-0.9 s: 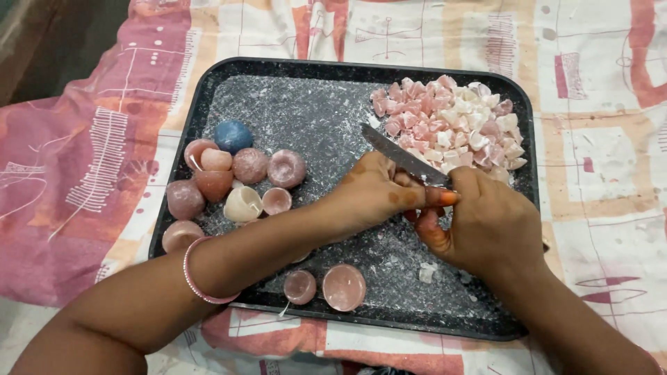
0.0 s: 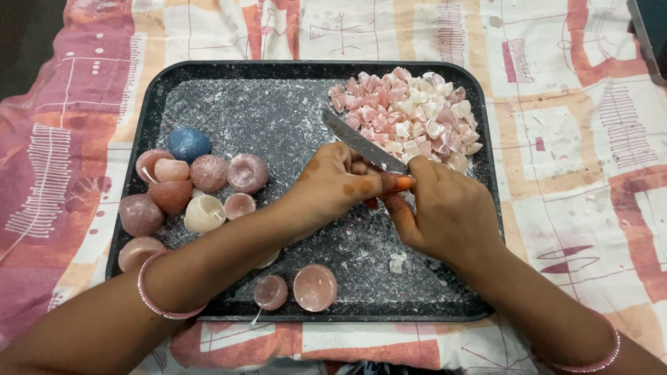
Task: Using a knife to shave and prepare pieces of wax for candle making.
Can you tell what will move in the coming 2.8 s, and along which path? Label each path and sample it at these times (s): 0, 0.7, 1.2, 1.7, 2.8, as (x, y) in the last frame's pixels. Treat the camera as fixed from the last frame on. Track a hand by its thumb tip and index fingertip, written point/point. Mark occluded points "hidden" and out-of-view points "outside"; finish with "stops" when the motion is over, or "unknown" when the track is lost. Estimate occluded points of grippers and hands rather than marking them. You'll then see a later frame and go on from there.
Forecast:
steel knife: (382, 158) (384, 160) (387, 159) (381, 164) (389, 171)
small pale wax piece: (381, 172) (383, 172) (398, 176) (389, 178) (387, 180)
left hand: (397, 182)/(397, 168) (401, 184)/(388, 183) (390, 184)/(398, 174) (394, 186)/(395, 176) (395, 187)/(396, 180)
right hand: (388, 193)/(415, 184) (385, 192)/(423, 189) (390, 194)/(424, 179) (392, 194)/(420, 186) (390, 196)/(430, 189)

